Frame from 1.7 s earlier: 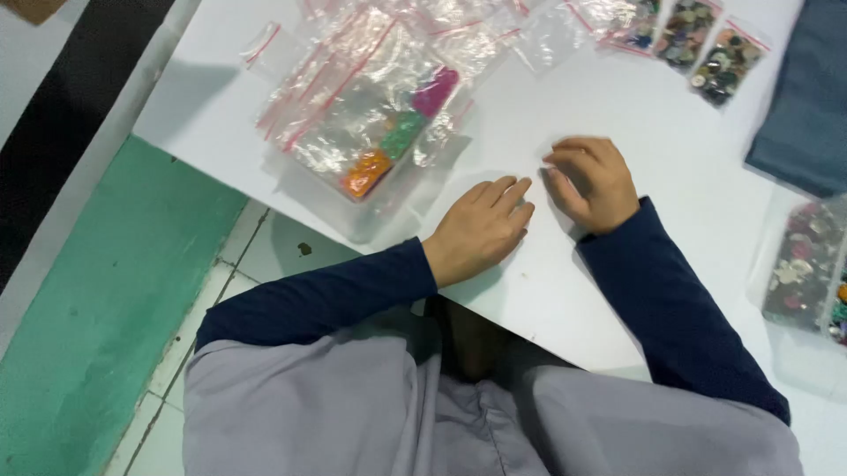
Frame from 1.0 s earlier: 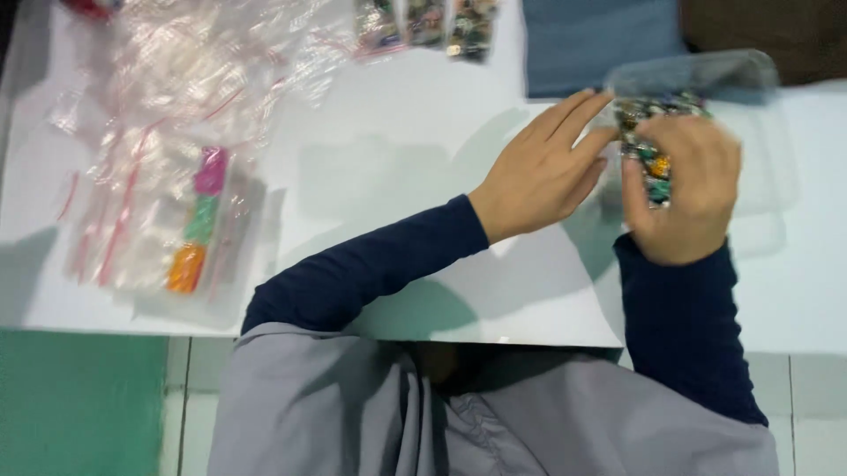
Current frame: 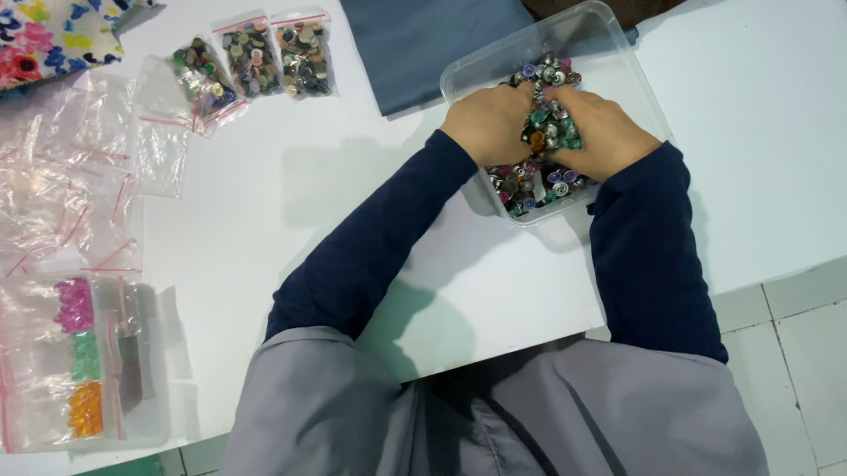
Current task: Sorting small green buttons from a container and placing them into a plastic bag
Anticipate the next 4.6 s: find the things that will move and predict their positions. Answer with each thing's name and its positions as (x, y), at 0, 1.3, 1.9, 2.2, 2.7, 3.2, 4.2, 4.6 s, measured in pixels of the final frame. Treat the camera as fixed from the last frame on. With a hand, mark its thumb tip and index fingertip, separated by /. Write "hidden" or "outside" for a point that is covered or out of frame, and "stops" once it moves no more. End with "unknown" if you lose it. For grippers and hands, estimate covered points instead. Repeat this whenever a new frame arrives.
left hand: (520, 145)/(521, 111) (523, 134)/(524, 106) (534, 97)/(548, 88) (553, 97)/(511, 111) (522, 145)/(527, 128) (535, 89)/(520, 93) (522, 109)/(528, 121) (530, 122)/(527, 112)
right hand: (552, 156)/(544, 96) (551, 137)/(549, 99) (564, 100)/(559, 82) (549, 122)/(546, 97) (548, 151)/(542, 98) (568, 100)/(553, 82) (562, 104)/(560, 99) (567, 136)/(554, 126)

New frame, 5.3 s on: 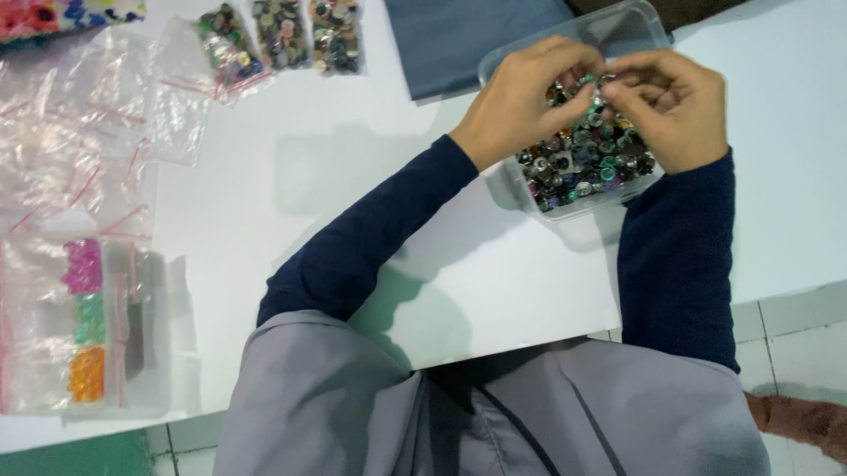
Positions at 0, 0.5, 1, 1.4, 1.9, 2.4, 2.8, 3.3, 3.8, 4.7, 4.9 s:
small green button: hidden hidden (388, 164) (403, 159) stops
left hand: (593, 91)/(597, 79) (338, 148)/(344, 151) (338, 190)/(337, 175) (347, 184)/(343, 172) (361, 160)/(347, 140) (564, 152)/(577, 84) (554, 154)/(564, 84) (556, 81)/(567, 82) (560, 99)/(578, 69) (535, 128)/(542, 127) (536, 115)/(539, 121)
right hand: (601, 87)/(608, 69) (393, 191)/(392, 180) (373, 177)/(377, 165) (388, 171)/(390, 165) (393, 188)/(387, 170) (573, 144)/(574, 55) (583, 132)/(576, 77) (598, 82)/(590, 67) (597, 80)/(603, 54) (588, 107)/(585, 88) (561, 153)/(558, 133)

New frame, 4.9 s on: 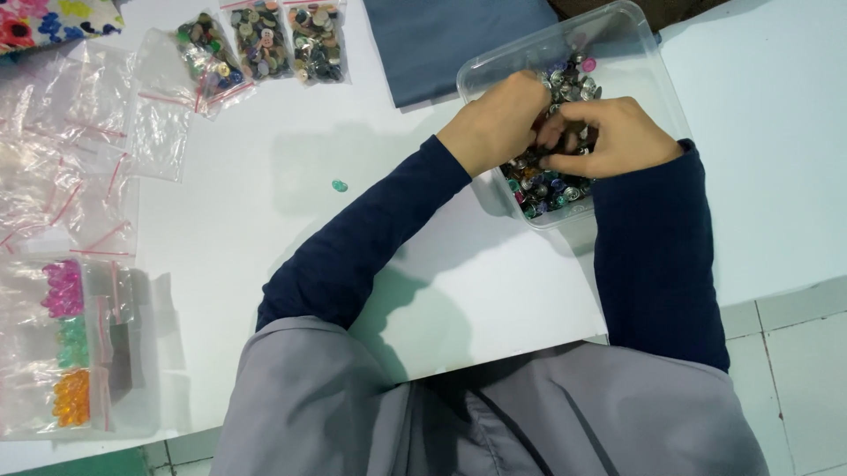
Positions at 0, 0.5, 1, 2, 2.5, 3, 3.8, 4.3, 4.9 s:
small green button: hidden hidden hidden hidden (350, 138) (261, 218) (264, 218) hidden hidden
small green button: hidden hidden hidden hidden hidden (314, 211) (314, 192) stops
left hand: (522, 125)/(525, 131) (507, 106)/(537, 100) (533, 107)/(540, 103) (538, 106)/(554, 91) (359, 137)/(368, 120) (279, 213)/(267, 206) (275, 216)/(266, 209) (282, 218)/(270, 201) (271, 218)/(263, 206)
right hand: (547, 165)/(543, 145) (577, 118)/(569, 92) (540, 163)/(537, 140) (581, 98)/(567, 65) (484, 152)/(495, 148) (297, 227)/(303, 211) (302, 205)/(310, 190) (328, 197)/(329, 190) (344, 191)/(346, 179)

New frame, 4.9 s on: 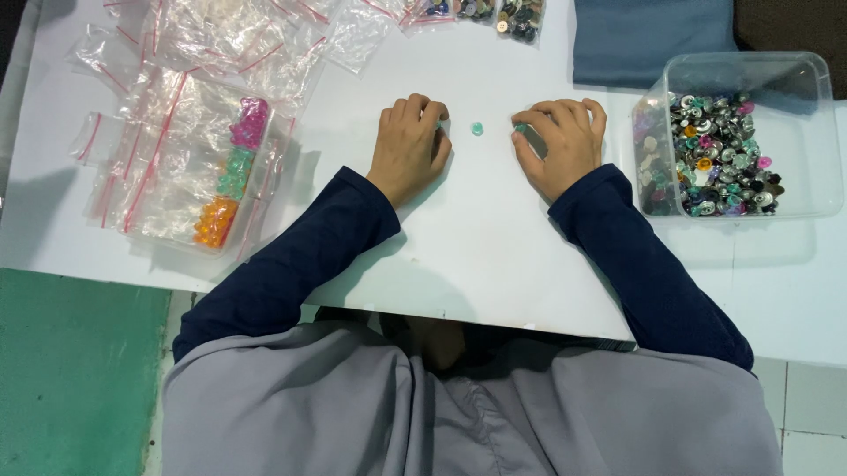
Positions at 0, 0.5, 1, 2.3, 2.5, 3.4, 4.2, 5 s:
small green button: hidden hidden hidden hidden hidden hidden (566, 129) (515, 146)
left hand: (438, 135)/(441, 120) (474, 137)/(470, 111) (486, 132)/(478, 111) (693, 148)/(706, 120) (719, 136)/(731, 128) (719, 111)/(731, 104) (574, 132)/(577, 118) (524, 153)/(535, 118)
right hand: (515, 133)/(518, 124) (550, 136)/(550, 118) (554, 137)/(557, 115) (718, 145)/(727, 118) (746, 130)/(772, 106) (682, 164)/(705, 159) (608, 182)/(612, 171) (549, 154)/(545, 125)

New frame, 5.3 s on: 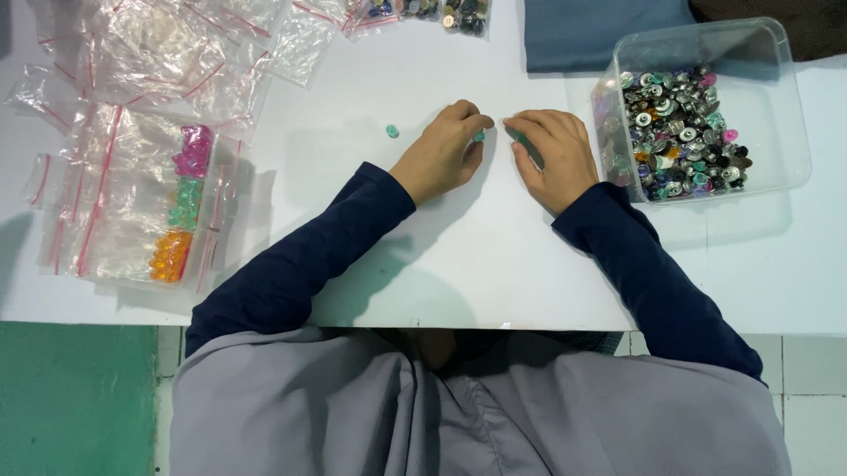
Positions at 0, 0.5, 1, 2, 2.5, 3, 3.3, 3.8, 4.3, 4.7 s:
left hand: (475, 146)/(490, 126) (477, 148)/(491, 123) (619, 107)/(642, 74) (648, 166)/(708, 106) (693, 85)/(717, 62) (666, 119)/(684, 109) (653, 121)/(659, 132) (668, 110)/(680, 103) (678, 104)/(700, 93) (687, 100)/(690, 103)
right hand: (515, 143)/(506, 123) (510, 144)/(512, 120) (661, 123)/(658, 101) (694, 157)/(689, 111) (730, 101)/(717, 70) (754, 94)/(735, 59) (757, 100)/(748, 56) (748, 96)/(751, 55) (743, 96)/(761, 46) (703, 141)/(711, 117)

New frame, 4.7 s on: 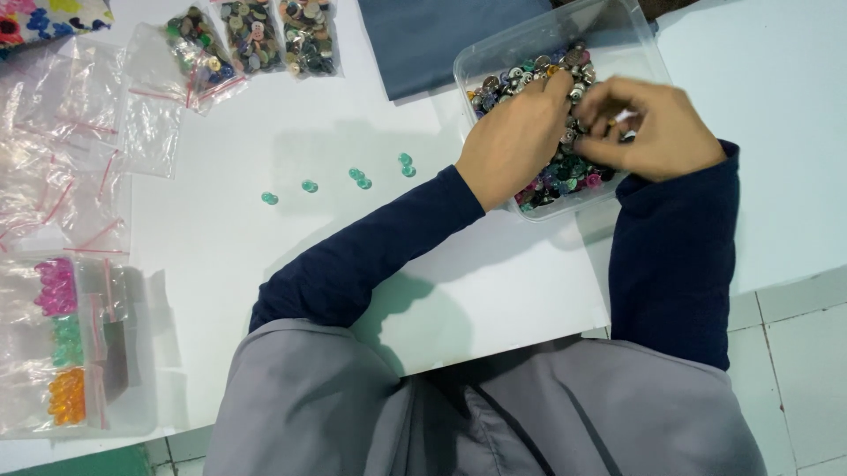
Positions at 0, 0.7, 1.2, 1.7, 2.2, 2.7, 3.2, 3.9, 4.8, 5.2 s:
small green button: hidden hidden (438, 114) (275, 221) (272, 225) (273, 231) (274, 237) (279, 228) (283, 222) (283, 222)
left hand: (549, 109)/(552, 111) (578, 98)/(579, 89) (442, 132)/(437, 95) (274, 226)/(262, 218) (270, 235)/(265, 225) (270, 234)/(270, 225) (267, 258)/(267, 220) (270, 246)/(252, 197) (558, 212)/(549, 123) (543, 200)/(545, 106)
right hand: (578, 146)/(578, 120) (579, 134)/(568, 119) (561, 98)/(575, 89) (310, 253)/(318, 244) (291, 232)/(279, 209) (303, 224)/(301, 209) (318, 221)/(296, 204) (315, 228)/(296, 200) (579, 207)/(586, 88) (567, 205)/(565, 103)

